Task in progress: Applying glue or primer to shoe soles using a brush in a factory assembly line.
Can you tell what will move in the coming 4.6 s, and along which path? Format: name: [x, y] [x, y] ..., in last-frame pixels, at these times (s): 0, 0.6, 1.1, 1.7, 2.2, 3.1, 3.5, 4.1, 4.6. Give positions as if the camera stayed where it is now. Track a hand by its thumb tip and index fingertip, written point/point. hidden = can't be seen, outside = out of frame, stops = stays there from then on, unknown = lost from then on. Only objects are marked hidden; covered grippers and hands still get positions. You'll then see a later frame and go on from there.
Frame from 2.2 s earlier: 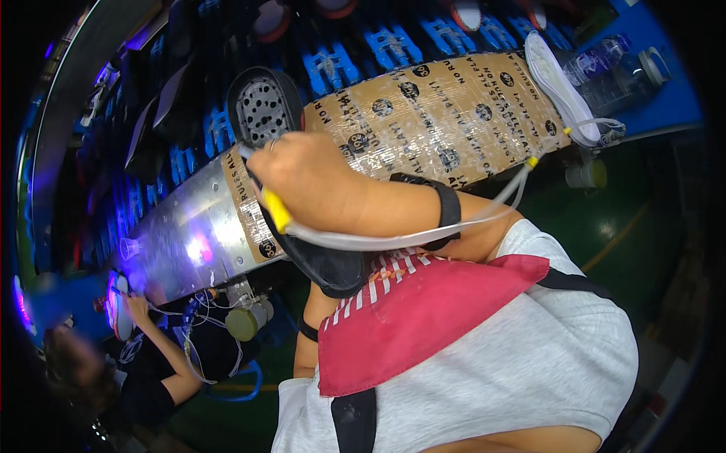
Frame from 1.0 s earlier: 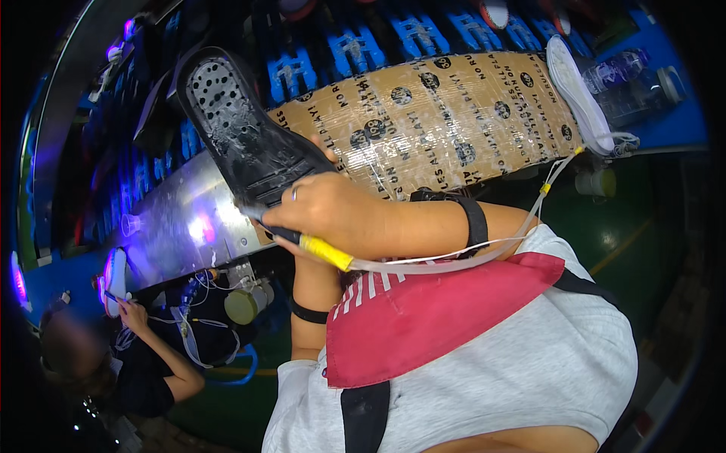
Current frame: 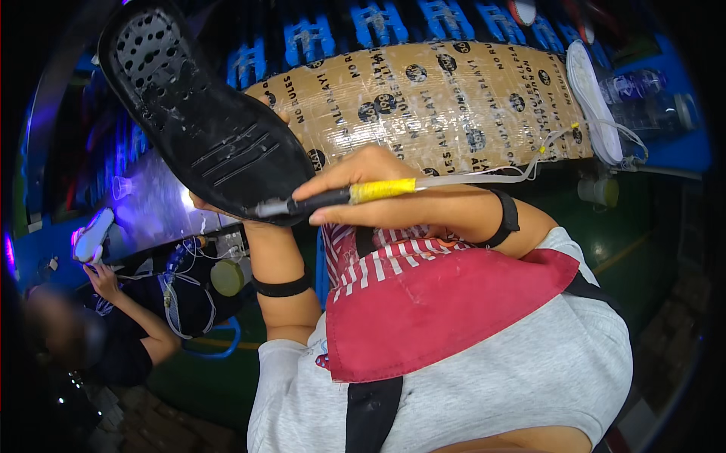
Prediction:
glue brush with yellow-taped handle and tube: [337, 197] [353, 210] [365, 237] [374, 232] [373, 229] [378, 206] [401, 123] [401, 124] [429, 108]
black shoe sole with red accent: [204, 122] [237, 116] [330, 130] [328, 165] [320, 171] [306, 151] [332, 143] [279, 142] [153, 126]
left hand: [197, 163]/[234, 101] [202, 156]/[256, 102] [242, 133]/[296, 114] [261, 147]/[297, 130] [244, 148]/[285, 142] [240, 149]/[290, 130] [251, 170]/[313, 125] [225, 203]/[280, 149] [172, 276]/[162, 188]
right hand: [319, 225]/[301, 202] [341, 247]/[318, 225] [349, 245]/[328, 238] [359, 242]/[339, 236] [375, 226]/[343, 228] [361, 232]/[344, 211] [382, 144]/[374, 131] [377, 144]/[369, 118] [409, 117]/[402, 92]

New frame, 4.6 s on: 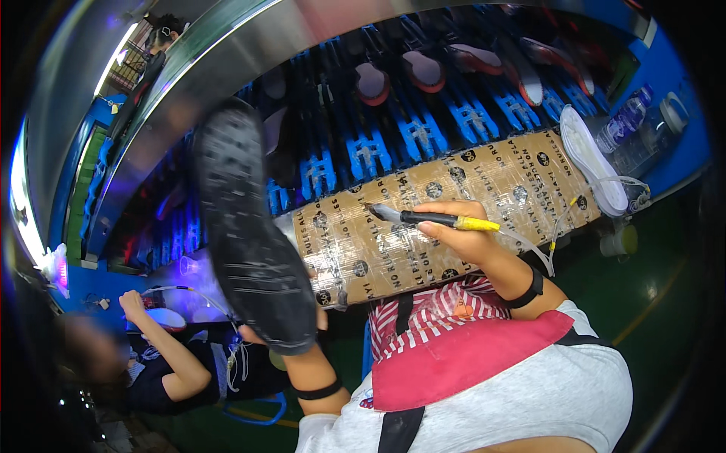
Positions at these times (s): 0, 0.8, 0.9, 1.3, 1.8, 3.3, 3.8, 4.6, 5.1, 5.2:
glue brush with yellow-taped handle and tube: [434, 219] [431, 214] [429, 214] [433, 201] [435, 179] [454, 196] [457, 224] [410, 261] [350, 294] [360, 307]
black shoe sole with red accent: [247, 226] [164, 61] [166, 59] [197, 24] [197, 24] [197, 24] hidden hidden hidden hidden
black shoe sole with red accent: hidden hidden hidden hidden [133, 98] [202, 207] [316, 264] [323, 252] hidden hidden
left hand: [249, 329]/[248, 269] [138, 88]/[117, 107] [152, 68]/[114, 88] [153, 43]/[146, 57] [116, 147]/[110, 140] [246, 267]/[227, 243] [301, 289]/[322, 265] [312, 291]/[355, 255] unknown
right hand: [421, 228]/[416, 210] [418, 224]/[413, 208] [417, 223]/[412, 207] [422, 209]/[416, 195] [425, 186]/[420, 173] [445, 203]/[439, 189] [449, 229]/[439, 214] [395, 272]/[385, 252] [345, 281]/[332, 267] [347, 303]/[331, 290]

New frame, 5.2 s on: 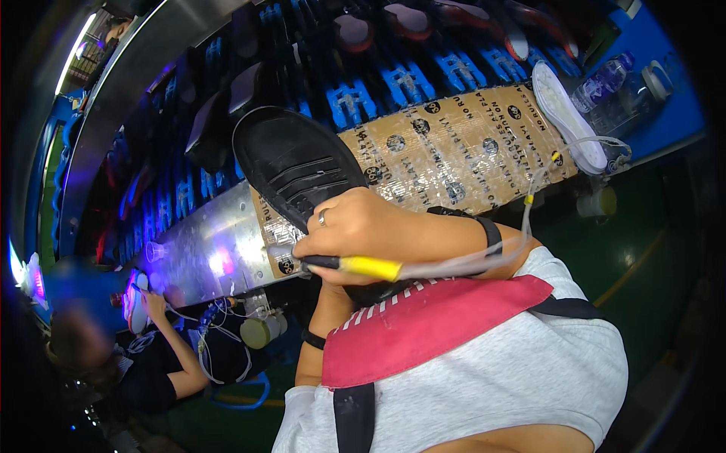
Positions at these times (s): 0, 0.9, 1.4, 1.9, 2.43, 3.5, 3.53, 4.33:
glue brush with yellow-taped handle and tube: [335, 262] [334, 256] [338, 281] [345, 268] [369, 280] [378, 266] [375, 266] [386, 210]
black shoe sole with red accent: hidden hidden hidden [228, 210] [314, 184] [338, 229] [339, 228] [231, 210]
right hand: [320, 259]/[302, 246] [323, 260]/[313, 247] [322, 282]/[307, 270] [334, 286]/[316, 273] [365, 290]/[345, 289] [376, 272]/[353, 272] [372, 271]/[349, 270] [377, 228]/[359, 210]

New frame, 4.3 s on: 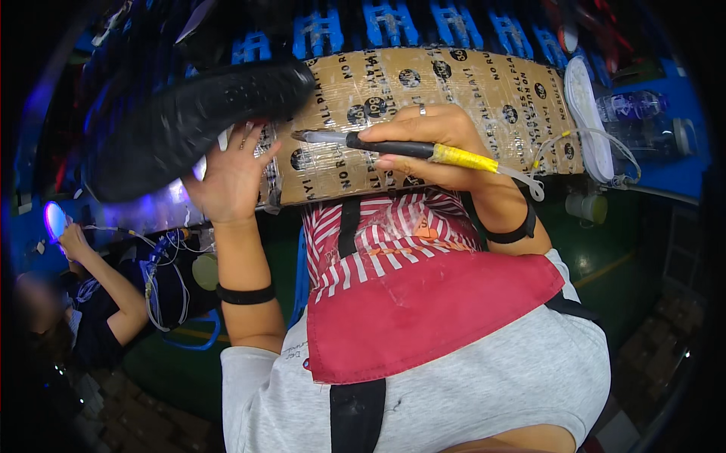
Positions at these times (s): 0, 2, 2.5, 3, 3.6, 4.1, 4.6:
glue brush with yellow-taped handle and tube: [399, 147] [280, 210] [299, 209] [328, 191] [342, 212] [343, 230] [363, 234]
black shoe sole with red accent: [195, 119] hidden hidden [213, 110] [214, 112] [305, 116] [330, 145]
right hand: [382, 167]/[365, 139] [274, 192]/[270, 177] [287, 214]/[274, 194] [310, 219]/[293, 193] [325, 241]/[303, 221] [331, 243]/[311, 230] [353, 240]/[335, 234]

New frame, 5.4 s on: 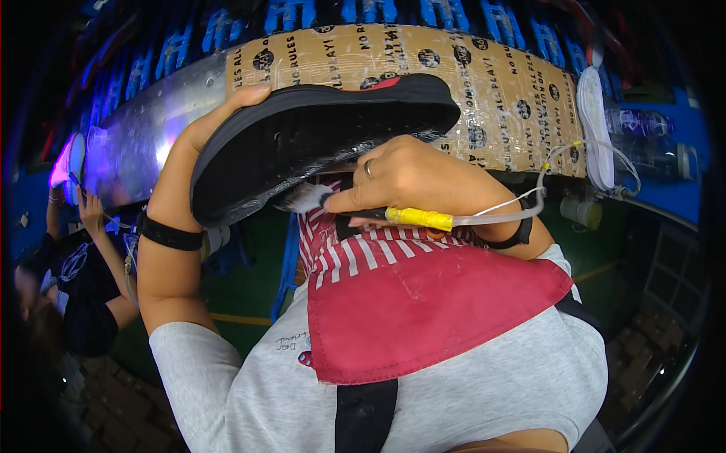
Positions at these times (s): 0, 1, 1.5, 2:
glue brush with yellow-taped handle and tube: [370, 211] [373, 187] [420, 97] [381, 136]
black shoe sole with red accent: [315, 130] [310, 121] [335, 107] [289, 95]
left hand: [269, 86]/[299, 82] [242, 93]/[292, 91] [254, 94]/[324, 76] [216, 110]/[275, 78]
right hand: [373, 209]/[340, 203] [349, 211]/[334, 185] [393, 111]/[387, 97] [360, 142]/[355, 111]

